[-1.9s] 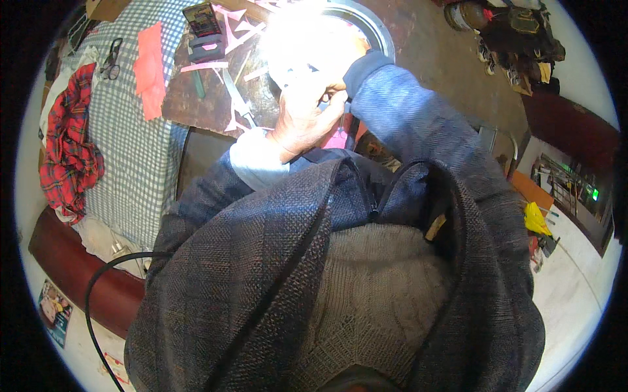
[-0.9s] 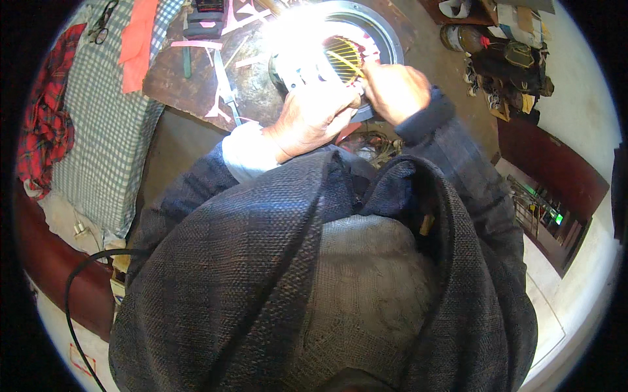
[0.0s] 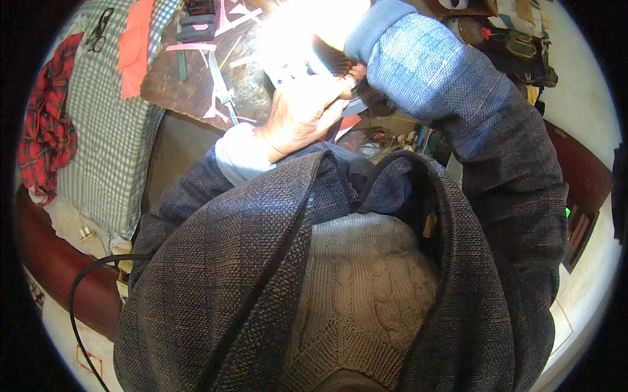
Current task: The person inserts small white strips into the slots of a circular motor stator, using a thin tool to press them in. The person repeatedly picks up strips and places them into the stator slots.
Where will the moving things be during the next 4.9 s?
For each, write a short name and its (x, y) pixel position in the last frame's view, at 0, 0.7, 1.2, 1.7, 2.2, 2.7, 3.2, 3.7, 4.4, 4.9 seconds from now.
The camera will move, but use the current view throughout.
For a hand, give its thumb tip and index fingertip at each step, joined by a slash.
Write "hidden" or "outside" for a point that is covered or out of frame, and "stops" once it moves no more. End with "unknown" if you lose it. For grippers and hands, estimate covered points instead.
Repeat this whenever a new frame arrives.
thin yellow lacing tool: hidden hidden hidden hidden hidden hidden hidden hidden (359, 67) (349, 113)
white binding strip: (289, 74) (287, 76) (283, 51) (281, 27) (278, 5) (274, 10) (268, 17) (280, 17) (382, 178) (327, 105)
left hand: (341, 100)/(346, 94) (344, 102)/(350, 91) (348, 99)/(349, 90) (301, 39)/(306, 18) (272, 16)/outside (279, 12)/(280, 3) (256, 17)/(243, 19) (230, 16)/(245, 6) (365, 174)/(373, 154) (329, 120)/(333, 89)
right hand: (290, 32)/(290, 25) (343, 26)/(327, 16) (323, 49)/(324, 44) (309, 52)/(308, 36) (318, 42)/(315, 25) (321, 28)/(305, 14) (313, 6)/outside (335, 2)/outside (330, 85)/(327, 79) (351, 132)/(341, 113)

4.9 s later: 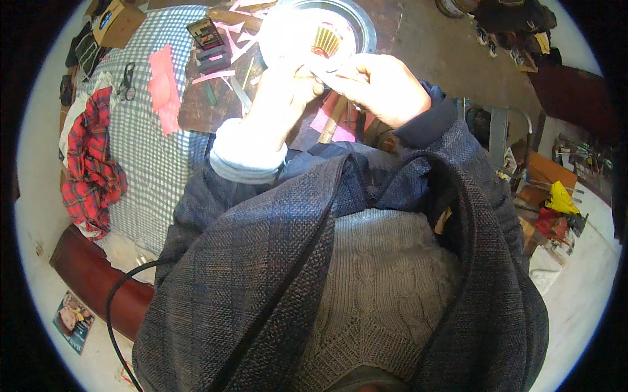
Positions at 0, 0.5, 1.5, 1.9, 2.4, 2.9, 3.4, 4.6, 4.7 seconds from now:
thin yellow lacing tool: (336, 71) (297, 39) outside (229, 6) (284, 11) (363, 33) (375, 40) (368, 65) (372, 69)
white binding strip: (316, 71) (305, 82) (248, 20) (258, 49) (276, 19) (325, 84) (346, 68) (358, 89) (361, 90)
left hand: (322, 82)/(321, 61) (314, 114)/(316, 112) (251, 29)/(261, 45) (244, 45)/(246, 63) (254, 30)/(268, 17) (299, 84)/(300, 62) (291, 54)/(285, 40) (390, 122)/(389, 125) (393, 124)/(391, 127)
right hand: (341, 83)/(331, 75) (313, 86)/(303, 75) (248, 12)/(249, 9) (242, 20)/(244, 21) (318, 0)/outside (349, 70)/(342, 80) (370, 87)/(361, 89) (355, 83)/(348, 88) (361, 83)/(352, 88)

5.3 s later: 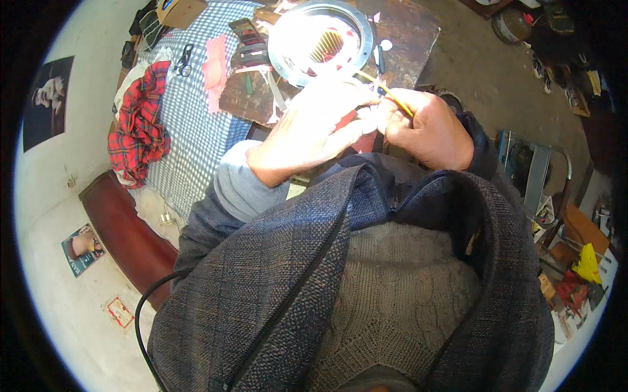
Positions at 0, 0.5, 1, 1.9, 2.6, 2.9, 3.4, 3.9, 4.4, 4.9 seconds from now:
thin yellow lacing tool: (387, 91) (373, 105) (323, 97) (333, 71) (308, 69) hidden hidden hidden hidden hidden
white binding strip: (367, 110) (371, 109) (302, 92) (297, 68) (292, 69) (281, 64) hidden hidden hidden hidden
left hand: (365, 127)/(371, 101) (360, 130)/(362, 112) (290, 98)/(304, 93) (282, 83)/(289, 59) (290, 78)/(296, 78) (289, 89)/(287, 85) (292, 89)/(297, 79) (305, 71)/(306, 62) (314, 70)/(314, 63) (306, 78)/(305, 62)
right hand: (383, 124)/(382, 122) (391, 118)/(391, 104) (318, 102)/(310, 78) (360, 75)/(360, 66) (319, 72)/(315, 61) unknown

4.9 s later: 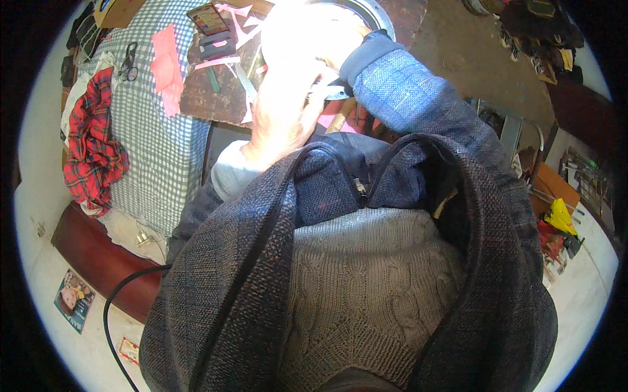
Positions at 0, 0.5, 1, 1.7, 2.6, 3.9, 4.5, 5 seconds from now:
white binding strip: hidden hidden hidden (269, 62) (257, 69) hidden hidden (260, 55)
left hand: (321, 90)/(320, 69) (302, 78)/(298, 62) (303, 75)/(300, 62) (278, 86)/(279, 72) (256, 93)/(255, 81) (280, 41)/(274, 23) (272, 50)/(272, 34) (259, 72)/(266, 65)

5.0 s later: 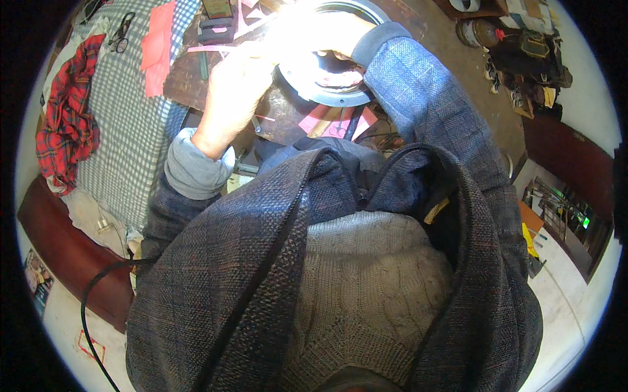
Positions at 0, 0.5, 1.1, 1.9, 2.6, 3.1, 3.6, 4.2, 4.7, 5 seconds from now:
circular motor stator: (334, 51) (334, 51) (334, 51) (334, 51) (334, 51) (334, 51) (334, 51) (334, 51) (341, 54) (353, 54)
white binding strip: (273, 47) (279, 75) (347, 114) (353, 98) (328, 85) (303, 85) (297, 74) (291, 63) (298, 52) (302, 44)
left hand: (269, 64)/(275, 58) (262, 99)/(273, 94) (333, 121)/(331, 90) (341, 99)/(355, 94) (334, 110)/(338, 107) (291, 98)/(284, 70) (290, 45)/(302, 53) (287, 81)/(293, 82) (322, 88)/(330, 81) (307, 63)/(301, 58)
right hand: (311, 37)/(312, 27) (328, 29)/(333, 25) (321, 74)/(325, 87) (365, 113)/(373, 114) (345, 76)/(344, 65) (311, 79)/(300, 58) (315, 26)/(305, 11) (312, 4)/outside outside (387, 19)/(373, 5)

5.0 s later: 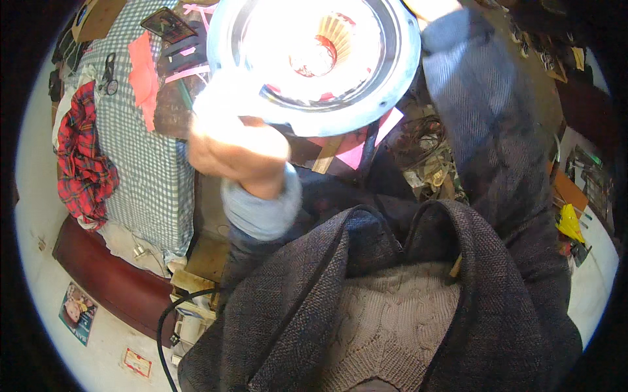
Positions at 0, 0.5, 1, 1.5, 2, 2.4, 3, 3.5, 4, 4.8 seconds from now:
circular motor stator: (314, 49) (318, 50) (315, 49) (317, 32) stops
thin yellow lacing tool: hidden hidden hidden hidden hidden (251, 125) (106, 225) (263, 5) (261, 44) hidden
white binding strip: (237, 59) (239, 38) (236, 33) (265, 18) (325, 168) (217, 74) (199, 39) (186, 12) (214, 20) (241, 4)
left hand: (238, 93)/(226, 89) (210, 39)/(225, 67) (191, 30)/(217, 49) (190, 75)/(196, 35) (284, 174)/(273, 125) (180, 81)/(204, 71) (146, 134)/(159, 116) (152, 49)/(187, 36) (178, 48)/(201, 32) (225, 62)/(238, 42)
right hand: outside outside outside (340, 54)/(315, 36) (321, 145)/(302, 135) (250, 197)/(246, 167) (165, 201)/(137, 172) (294, 109)/(305, 48) (322, 95)/(335, 62) (246, 10)/outside

